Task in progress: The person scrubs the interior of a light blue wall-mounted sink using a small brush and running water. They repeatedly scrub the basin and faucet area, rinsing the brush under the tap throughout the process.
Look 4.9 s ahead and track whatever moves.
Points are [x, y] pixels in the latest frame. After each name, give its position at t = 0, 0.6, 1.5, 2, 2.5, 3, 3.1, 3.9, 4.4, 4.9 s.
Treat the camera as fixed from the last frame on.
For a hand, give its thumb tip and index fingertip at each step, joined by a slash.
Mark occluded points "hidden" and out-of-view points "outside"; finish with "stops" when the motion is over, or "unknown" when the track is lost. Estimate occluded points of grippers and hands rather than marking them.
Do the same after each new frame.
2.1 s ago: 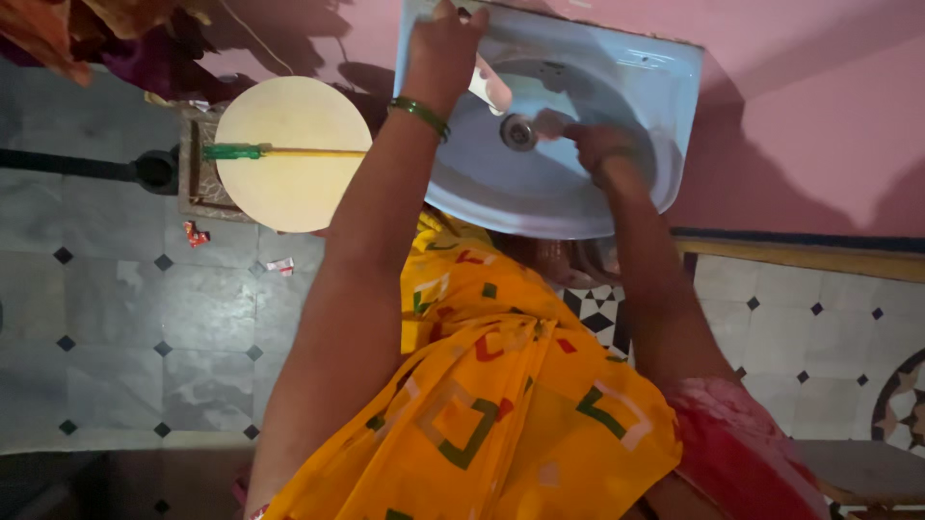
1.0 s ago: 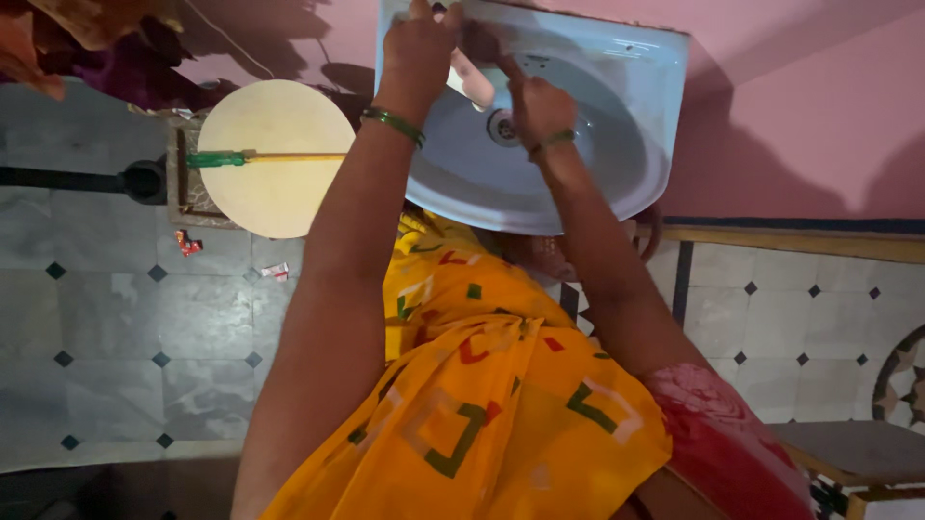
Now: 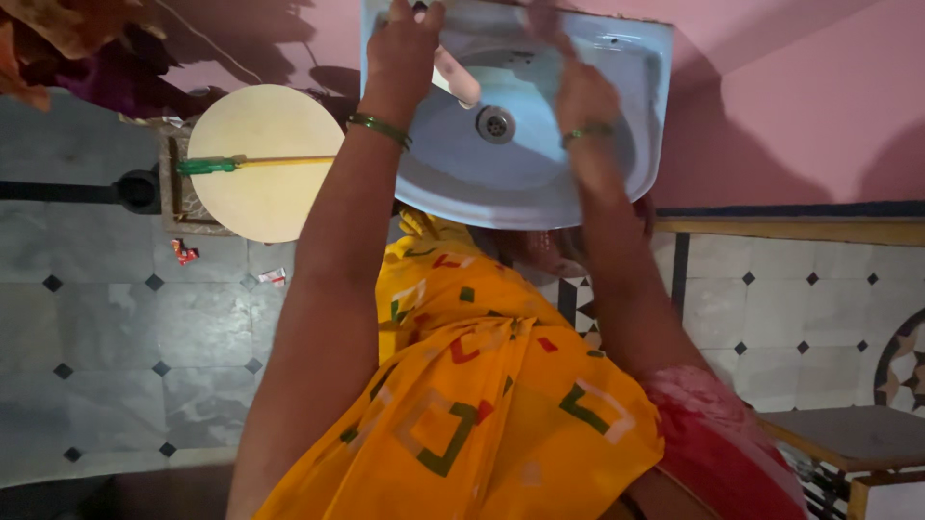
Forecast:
small red scrub brush: [561, 43] [486, 68] [610, 214] [582, 182] [639, 115] [515, 80] [493, 79] [506, 92] [523, 172] [512, 164]
left hand: [417, 55]/[431, 9] [419, 42]/[432, 6] [418, 46]/[428, 32] [419, 45]/[425, 37] [419, 46]/[427, 32] [418, 46]/[430, 2] [418, 40]/[431, 6] [417, 41]/[429, 3] [436, 42]/outside [442, 43]/[436, 4]
right hand: [572, 71]/[568, 40] [507, 98]/[502, 60] [604, 242]/[613, 208] [579, 200]/[571, 187] [652, 136]/[641, 115] [522, 85]/[506, 73] [509, 83]/[486, 71] [513, 98]/[513, 98] [518, 178]/[518, 180] [530, 167]/[506, 163]

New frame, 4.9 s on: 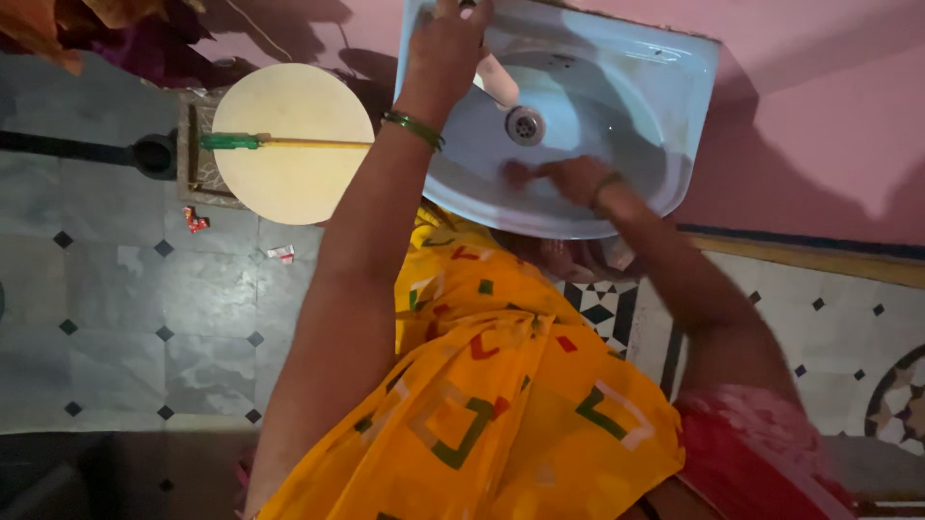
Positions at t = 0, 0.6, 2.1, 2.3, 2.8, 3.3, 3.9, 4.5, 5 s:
small red scrub brush: [538, 173] [489, 136] [557, 159] [476, 142] [598, 94] [537, 99] [502, 121] [540, 127] [600, 171]
right hand: [556, 178]/[531, 171] [497, 143]/[508, 141] [568, 166]/[564, 164] [505, 156]/[503, 152] [602, 107]/[615, 106] [547, 118]/[552, 113] [512, 130]/[521, 132] [541, 123]/[549, 127] [613, 169]/[611, 168]

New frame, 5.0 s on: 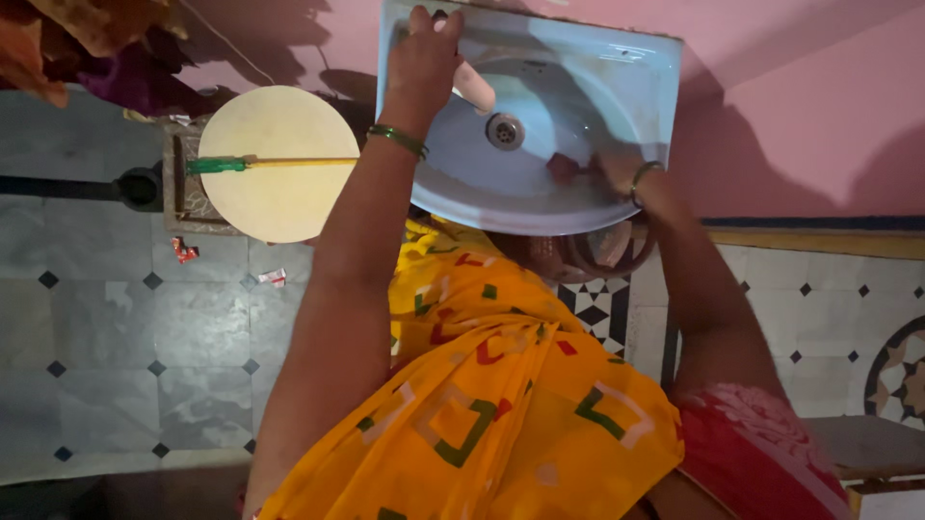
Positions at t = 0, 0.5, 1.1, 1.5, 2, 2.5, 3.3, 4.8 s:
small red scrub brush: [584, 170] [466, 170] [567, 183] [523, 175] [465, 162] [577, 151] [521, 127] [564, 154]
left hand: [458, 54]/[450, 20] [459, 50]/[453, 41] [461, 51]/[453, 42] [454, 52]/[453, 46] [457, 49]/[452, 36] [457, 51]/[455, 40] [453, 57]/[454, 15] [461, 49]/[452, 9]
right hand: [596, 167]/[594, 166] [484, 176]/[479, 168] [572, 183]/[567, 180] [529, 173]/[525, 171] [481, 171]/[477, 158] [578, 161]/[579, 154] [530, 133]/[532, 125] [565, 159]/[568, 154]

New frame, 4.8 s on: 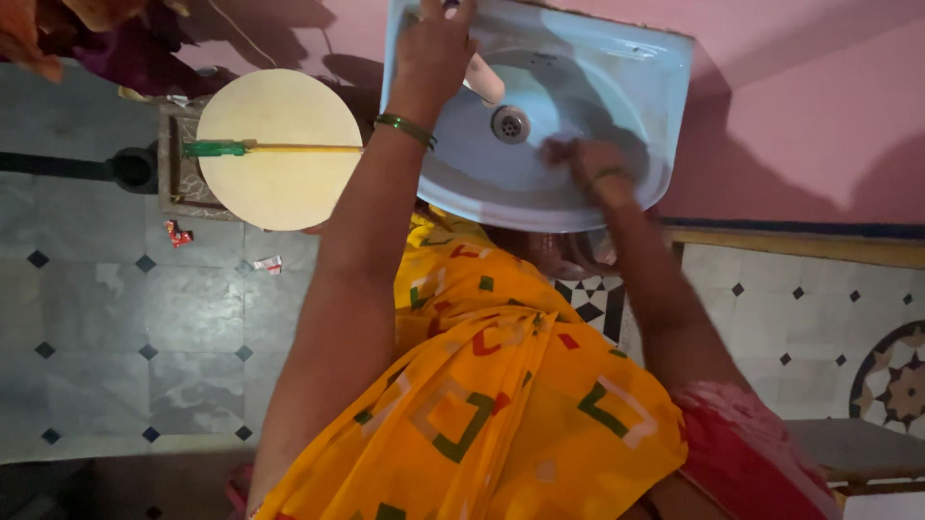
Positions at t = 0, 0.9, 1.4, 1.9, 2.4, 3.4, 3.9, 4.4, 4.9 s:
small red scrub brush: [571, 152] [577, 153] [578, 136] [468, 143] [571, 151] [533, 56] [609, 73] [586, 43] [548, 57]
right hand: [573, 157]/[575, 153] [574, 154]/[569, 153] [570, 147]/[565, 136] [483, 146]/[481, 138] [561, 152]/[566, 158] [542, 72]/[538, 52] [612, 91]/[610, 73] [596, 71]/[589, 44] [561, 87]/[557, 64]

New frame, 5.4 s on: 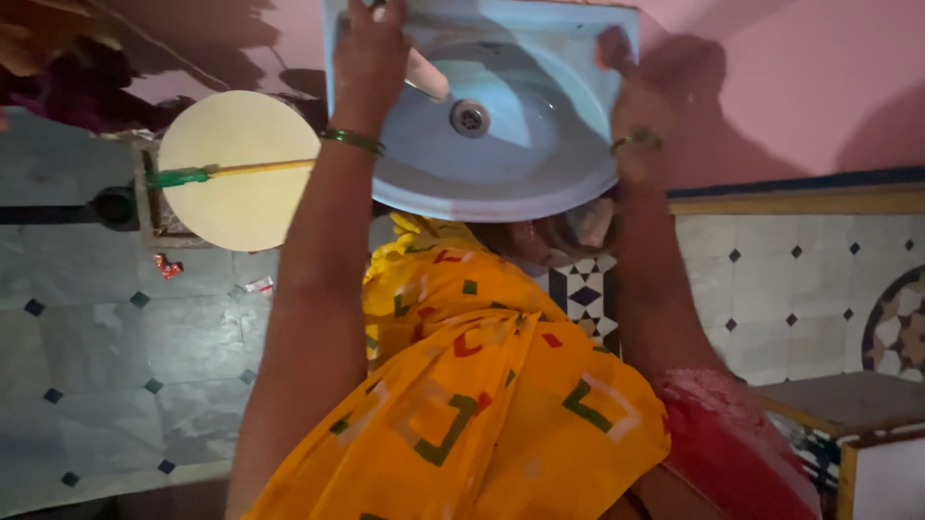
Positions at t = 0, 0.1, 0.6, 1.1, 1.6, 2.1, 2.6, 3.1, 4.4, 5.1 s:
small red scrub brush: [624, 68] [636, 88] [567, 209] [524, 212] [400, 141] [394, 146] [456, 175] [471, 164] [474, 108] [537, 73]
left hand: [406, 38]/[393, 2] [406, 36]/[394, 3] [410, 33]/[397, 17] [409, 32]/[398, 32] [415, 48]/[407, 33] [419, 49]/[405, 32] [421, 47]/[408, 38] [420, 43]/[410, 33] [412, 42]/[402, 5] [411, 41]/[401, 12]
right hand: [615, 79]/[608, 65] [633, 95]/[628, 84] [574, 225]/[577, 192] [520, 231]/[527, 197] [433, 167]/[406, 137] [420, 166]/[396, 143] [460, 180]/[453, 172] [470, 164]/[468, 161] [483, 120]/[481, 114] [540, 88]/[538, 81]

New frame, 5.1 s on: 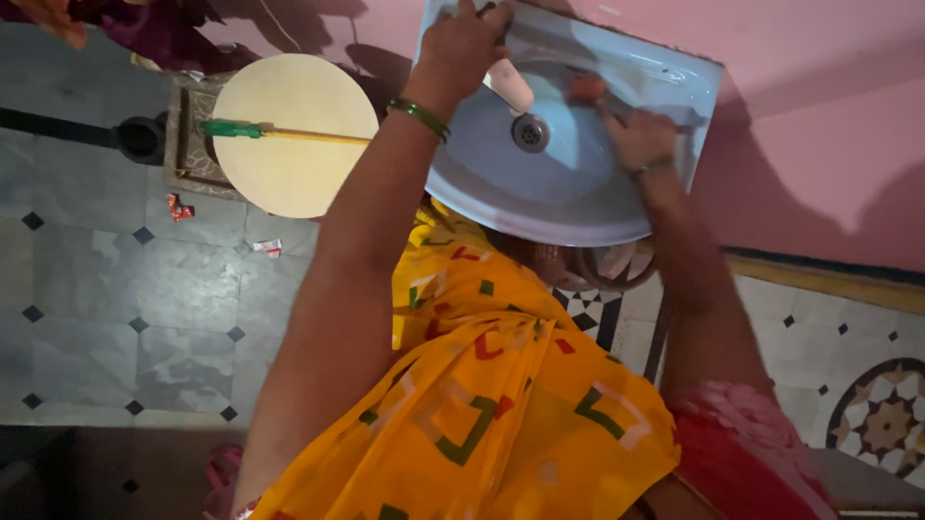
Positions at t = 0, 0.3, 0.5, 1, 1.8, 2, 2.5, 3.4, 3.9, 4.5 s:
small red scrub brush: [607, 105] [505, 113] [591, 106] [554, 64] [520, 104] [607, 135] [559, 122] [552, 181] [527, 177] [505, 142]
right hand: [607, 121]/[605, 113] [519, 127]/[517, 122] [597, 122]/[580, 110] [570, 85]/[552, 61] [534, 123]/[534, 122] [604, 142]/[591, 130] [560, 132]/[555, 120] [556, 186]/[538, 179] [539, 177]/[533, 175] [513, 147]/[512, 141]

